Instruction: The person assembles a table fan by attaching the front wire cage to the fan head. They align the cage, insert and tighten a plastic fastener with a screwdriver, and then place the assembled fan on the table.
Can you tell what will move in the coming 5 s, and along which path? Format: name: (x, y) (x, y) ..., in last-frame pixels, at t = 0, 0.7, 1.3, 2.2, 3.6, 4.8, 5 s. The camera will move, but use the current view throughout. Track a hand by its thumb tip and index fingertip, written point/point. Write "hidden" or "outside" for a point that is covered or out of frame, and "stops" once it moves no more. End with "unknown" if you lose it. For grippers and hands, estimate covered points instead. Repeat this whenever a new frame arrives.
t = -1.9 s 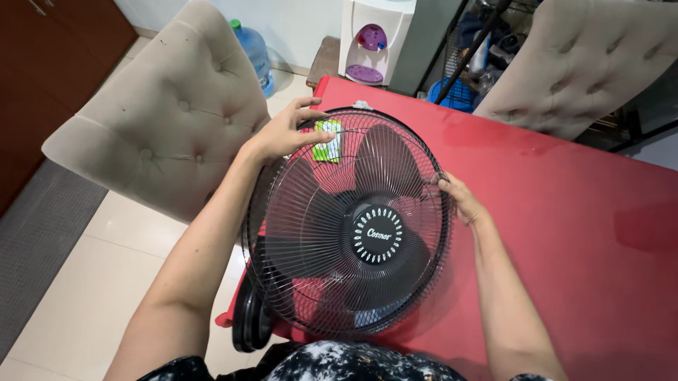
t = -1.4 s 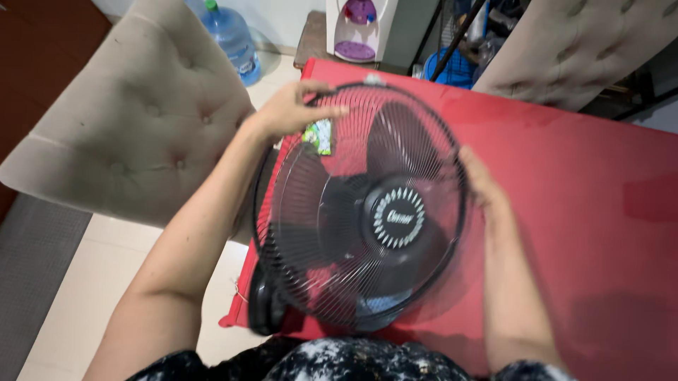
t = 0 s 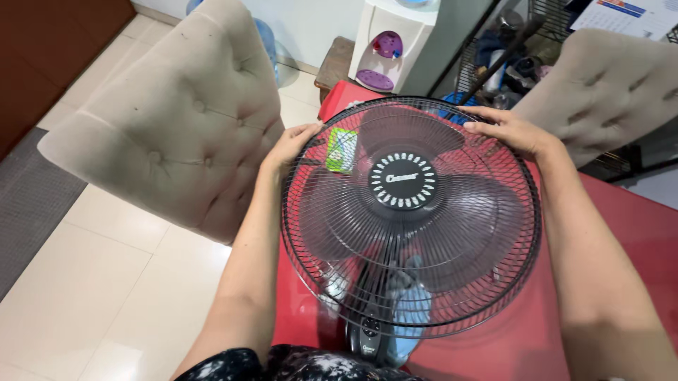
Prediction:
front wire fan cage with logo: (407, 201) (416, 180) (419, 175) (421, 177) (412, 181) (416, 186) (417, 191)
black rim ring with grey fastener: (410, 210) (416, 187) (413, 182) (420, 189) (409, 189) (415, 195) (415, 199)
left hand: (317, 123)/(326, 127) (326, 133)/(334, 141) (329, 128)/(334, 138) (332, 129)/(333, 142) (340, 135)/(334, 145) (354, 161)/(325, 155) (350, 157)/(333, 159)
right hand: (469, 128)/(459, 113) (467, 143)/(472, 138) (482, 150)/(476, 163) (471, 146)/(470, 157) (485, 165)/(474, 175) (492, 182)/(480, 187) (493, 185)/(478, 189)

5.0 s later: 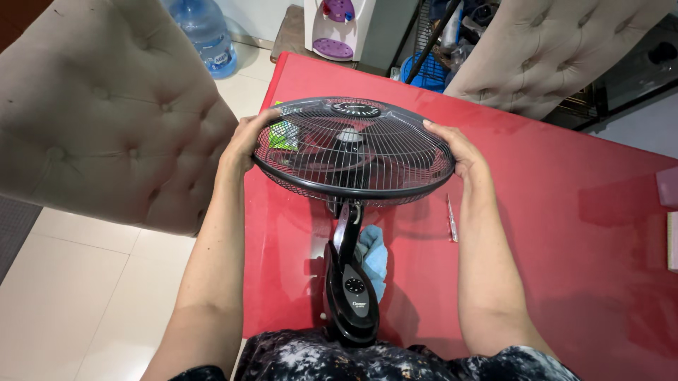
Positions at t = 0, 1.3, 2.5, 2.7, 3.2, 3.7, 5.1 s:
black table fan body with blades and rear cage: (350, 188) (347, 199) (340, 178) (343, 173) (341, 155) (330, 190) (328, 229)
front wire fan cage with logo: (355, 139) (355, 146) (353, 137) (359, 129) (368, 118) (369, 138) (353, 180)
black rim ring with grey fastener: (354, 147) (355, 155) (352, 146) (357, 142) (363, 130) (361, 141) (345, 188)
left hand: (276, 110)/(269, 118) (280, 128)/(266, 132) (276, 99)/(278, 115) (276, 93)/(281, 107) (260, 101)/(251, 84) (242, 137)/(213, 96) (245, 143)/(233, 126)
right hand: (428, 122)/(419, 130) (438, 132)/(431, 139) (425, 121)/(418, 127) (436, 108)/(428, 117) (474, 107)/(470, 105) (486, 121)/(479, 101) (468, 164)/(456, 154)

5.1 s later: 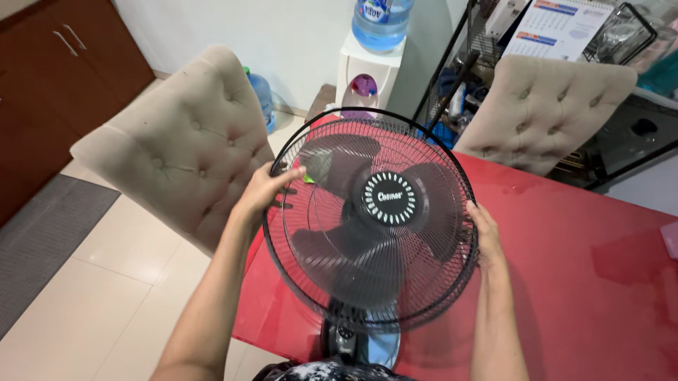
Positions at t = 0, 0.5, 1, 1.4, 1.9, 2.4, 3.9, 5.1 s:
black table fan body with blades and rear cage: (362, 233) (344, 235) (355, 244) (356, 247) (336, 249) (336, 248) (339, 237) (339, 237)
front wire fan cage with logo: (378, 212) (381, 226) (390, 248) (389, 255) (368, 258) (367, 259) (367, 249) (376, 244)
black rim ring with grey fastener: (371, 218) (369, 229) (379, 245) (378, 250) (355, 251) (357, 254) (345, 247) (344, 268)
left hand: (302, 173)/(290, 165) (359, 158)/(347, 154) (396, 179)/(380, 153) (393, 191)/(378, 156) (378, 189)/(355, 139) (336, 263)/(296, 230) (335, 247)/(291, 223) (321, 236)/(290, 216)
right hand: (472, 204)/(462, 199) (449, 273)/(434, 270) (434, 315)/(414, 301) (448, 306)/(447, 318) (435, 235)/(427, 237) (433, 242)/(425, 240) (430, 216)/(423, 217) (430, 230)/(429, 237)

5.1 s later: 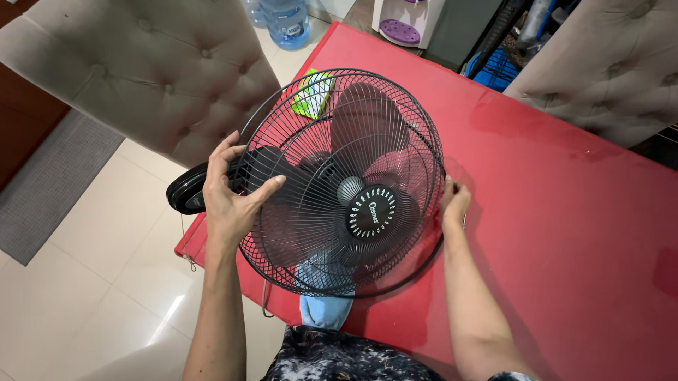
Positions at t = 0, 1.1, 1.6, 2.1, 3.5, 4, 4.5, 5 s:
front wire fan cage with logo: (354, 196) (351, 187) (353, 192) (349, 199) (363, 248) (349, 250) (337, 259) (391, 319)
black rim ring with grey fastener: (344, 204) (333, 210) (335, 209) (330, 205) (357, 211) (372, 183) (366, 197) (395, 286)
left hand: (283, 179)/(247, 149) (277, 155)/(239, 131) (295, 170)/(242, 127) (304, 191)/(233, 141) (290, 253)/(253, 226) (254, 270)/(207, 260) (236, 270)/(198, 250) (288, 297)/(265, 265)
right hand: (450, 175)/(448, 183) (439, 152)/(439, 155) (440, 157)/(431, 166) (442, 165)/(432, 167) (452, 163)/(453, 164) (449, 111)/(448, 106) (445, 112)/(439, 103) (544, 245)/(540, 226)

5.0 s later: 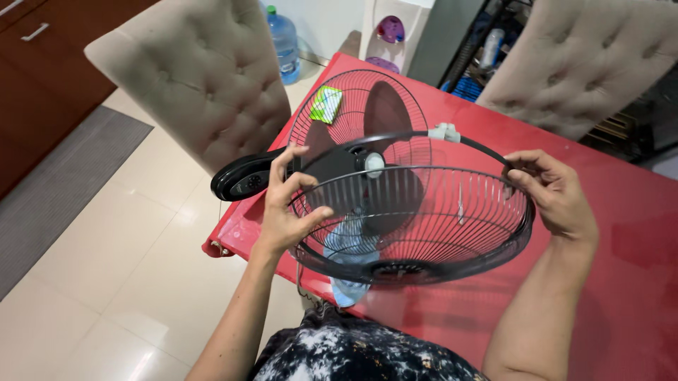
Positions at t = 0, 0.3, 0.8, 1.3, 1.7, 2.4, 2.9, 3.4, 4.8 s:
front wire fan cage with logo: (410, 233) (423, 235) (428, 236) (432, 240) (426, 250) (422, 270) (417, 277) (418, 275) (424, 252)
black rim ring with grey fastener: (411, 206) (426, 219) (430, 222) (435, 229) (428, 240) (421, 261) (416, 266) (417, 265) (426, 242)
left hand: (332, 211)/(313, 190) (362, 198)/(343, 162) (372, 183)/(362, 170) (368, 183)/(366, 177) (368, 177)/(377, 184) (455, 234)/(432, 238) (457, 249)/(424, 250) (454, 247)/(422, 244) (433, 188)/(426, 199)
right hand: (516, 172)/(512, 158) (533, 189)/(530, 178) (534, 190)/(538, 186) (541, 203)/(544, 186) (535, 224)/(534, 212) (498, 254)/(487, 225) (476, 256)/(472, 248) (476, 248)/(464, 244) (491, 184)/(475, 197)

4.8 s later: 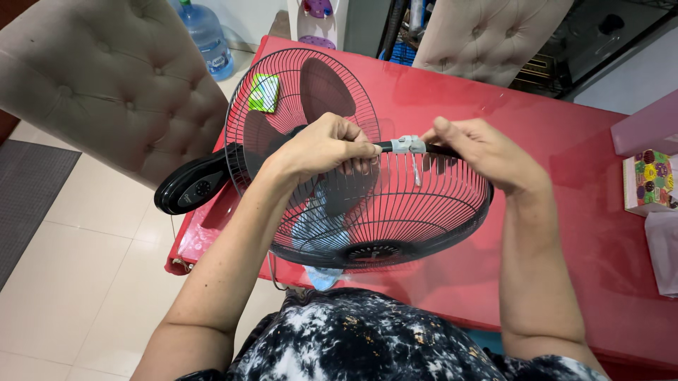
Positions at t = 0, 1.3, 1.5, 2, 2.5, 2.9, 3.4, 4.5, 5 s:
front wire fan cage with logo: (378, 215) (377, 210) (376, 210) (379, 210) (382, 211) (383, 212) (346, 208) (334, 210) (343, 212)
black rim ring with grey fastener: (378, 204) (378, 199) (377, 199) (380, 199) (383, 200) (385, 202) (344, 198) (331, 201) (342, 205)
left hand: (374, 148)/(370, 161) (371, 138)/(365, 150) (368, 137)/(363, 150) (385, 132)/(372, 141) (408, 140)/(391, 154) (404, 145)/(385, 158) (307, 144)/(305, 154) (272, 149)/(275, 158) (294, 152)/(293, 162)
right hand: (429, 133)/(418, 150) (426, 132)/(420, 150) (420, 133)/(420, 152) (422, 134)/(422, 150) (422, 135)/(418, 151) (431, 131)/(416, 142) (461, 168)/(446, 178) (433, 153)/(422, 158) (402, 140)/(393, 145)

